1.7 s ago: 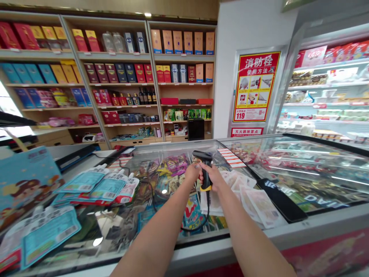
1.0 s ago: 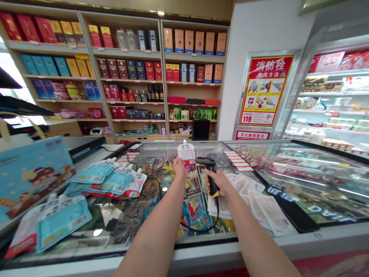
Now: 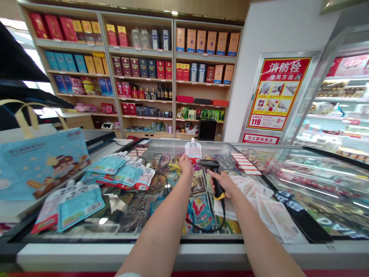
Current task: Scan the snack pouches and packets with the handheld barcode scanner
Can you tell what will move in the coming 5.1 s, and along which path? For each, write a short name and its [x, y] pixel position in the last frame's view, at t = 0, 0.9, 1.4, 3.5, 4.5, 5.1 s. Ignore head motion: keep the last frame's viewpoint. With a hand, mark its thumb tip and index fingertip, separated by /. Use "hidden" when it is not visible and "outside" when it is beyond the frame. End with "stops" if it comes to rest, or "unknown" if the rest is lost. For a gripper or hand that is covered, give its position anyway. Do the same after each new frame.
black and yellow barcode scanner: [215, 175] [164, 180] [171, 179] [231, 170] [216, 169] [228, 165]
red and white spout pouch: [193, 154] [108, 166] [121, 165] stops
flat white snack packet: [225, 208] [225, 208] [225, 208] [211, 179] [193, 156] [200, 157]
left hand: [187, 154]/[188, 152] [99, 163]/[105, 163] [108, 168]/[115, 160] [213, 183]/[204, 173] [191, 162]/[191, 159] [197, 162]/[197, 160]
right hand: [207, 172]/[210, 175] [156, 174]/[161, 178] [165, 173]/[166, 178] [227, 166]/[224, 168] [208, 165]/[212, 168] [220, 161]/[224, 163]

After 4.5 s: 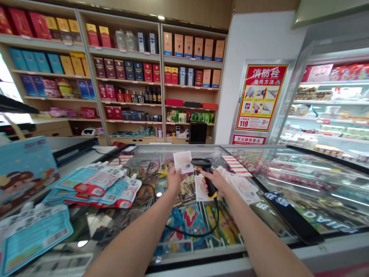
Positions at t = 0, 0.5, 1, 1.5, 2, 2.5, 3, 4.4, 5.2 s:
black and yellow barcode scanner: [208, 175] [220, 170] [231, 182] [229, 188] [226, 188] [188, 188] [104, 218] [237, 169] [230, 181]
flat white snack packet: [183, 162] [190, 163] [203, 163] [203, 163] [203, 163] [165, 170] [67, 208] [57, 227] [57, 227]
flat white snack packet: [202, 189] [202, 189] [202, 189] [202, 189] [202, 189] [202, 189] [202, 189] [206, 181] [201, 161]
left hand: [181, 168]/[182, 166] [188, 169]/[188, 166] [199, 168]/[200, 168] unknown
right hand: [199, 171]/[204, 175] [212, 166]/[215, 169] [226, 178]/[227, 181] [221, 182]/[223, 187] [218, 183]/[221, 186] [179, 185]/[184, 187] [83, 226]/[104, 216] [231, 166]/[232, 168] [223, 178]/[225, 182]

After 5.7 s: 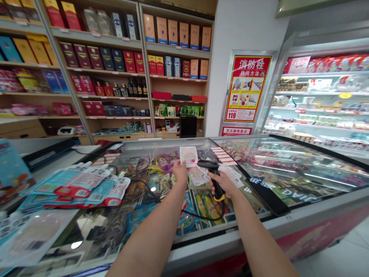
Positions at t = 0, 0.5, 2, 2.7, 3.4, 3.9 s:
black and yellow barcode scanner: [214, 176] [212, 176] [88, 214] [206, 163] [216, 164] [213, 169]
flat white snack packet: [189, 156] hidden [39, 238] [32, 235] stops
flat white snack packet: [198, 176] [198, 176] [198, 176] [194, 172] [196, 167] [181, 157]
right hand: [207, 173]/[210, 176] [205, 173]/[208, 175] [62, 225]/[86, 215] [197, 161]/[202, 163] [211, 161]/[212, 165] [207, 165]/[207, 168]

